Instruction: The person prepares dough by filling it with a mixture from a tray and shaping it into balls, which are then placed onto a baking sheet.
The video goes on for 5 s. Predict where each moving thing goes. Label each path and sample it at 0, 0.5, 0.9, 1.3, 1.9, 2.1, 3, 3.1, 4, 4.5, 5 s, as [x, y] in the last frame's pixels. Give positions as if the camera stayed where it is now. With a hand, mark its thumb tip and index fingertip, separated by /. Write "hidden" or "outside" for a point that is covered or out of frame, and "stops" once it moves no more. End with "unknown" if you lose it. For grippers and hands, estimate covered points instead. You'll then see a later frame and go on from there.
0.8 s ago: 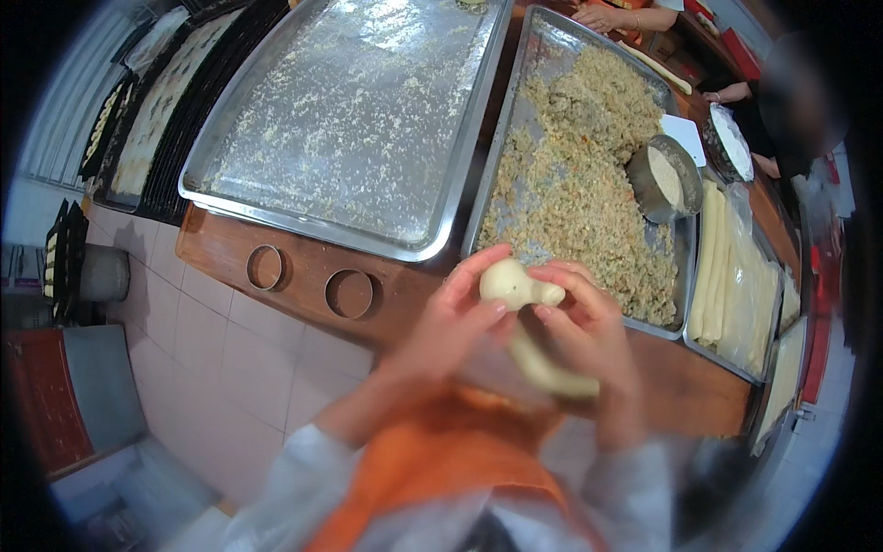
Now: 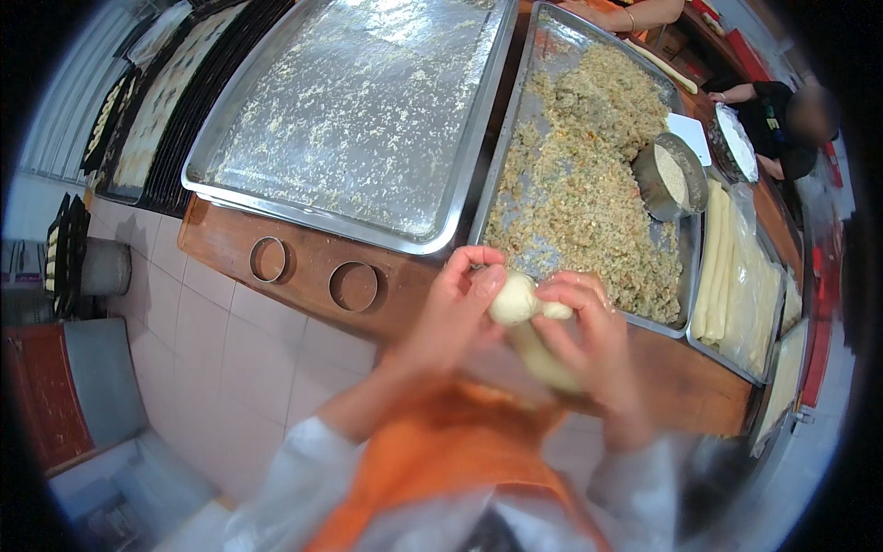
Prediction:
filled dough ball: [512, 297] [512, 294] [449, 305] [451, 300] [455, 290] [406, 194] [394, 163] stops
small dough scrap: [556, 309] [578, 328] [594, 341] [597, 328] [585, 323] [578, 319] hidden hidden [449, 324] hidden hidden
floured metal baking sheet: [359, 110] [359, 110] [359, 110] [359, 110] [359, 110] [359, 110] [355, 79] [349, 76] [374, 94] stops
left hand: [492, 261]/[508, 268] [522, 312]/[516, 269] [442, 326]/[453, 287] [454, 345]/[462, 299] [458, 308]/[449, 268] [404, 201]/[396, 173] [325, 194]/[333, 187] [328, 189]/[330, 179] [444, 329]/[453, 315] [506, 343]/[502, 318] [511, 345]/[518, 309]
right hand: [545, 319]/[544, 297] [547, 342]/[546, 345] [575, 335]/[592, 332] [574, 331]/[592, 323] [559, 321]/[575, 314] [552, 317]/[568, 310] [422, 252]/[422, 224] [418, 237]/[419, 209] [471, 374]/[456, 350] [526, 363]/[540, 335] [515, 372]/[519, 340]

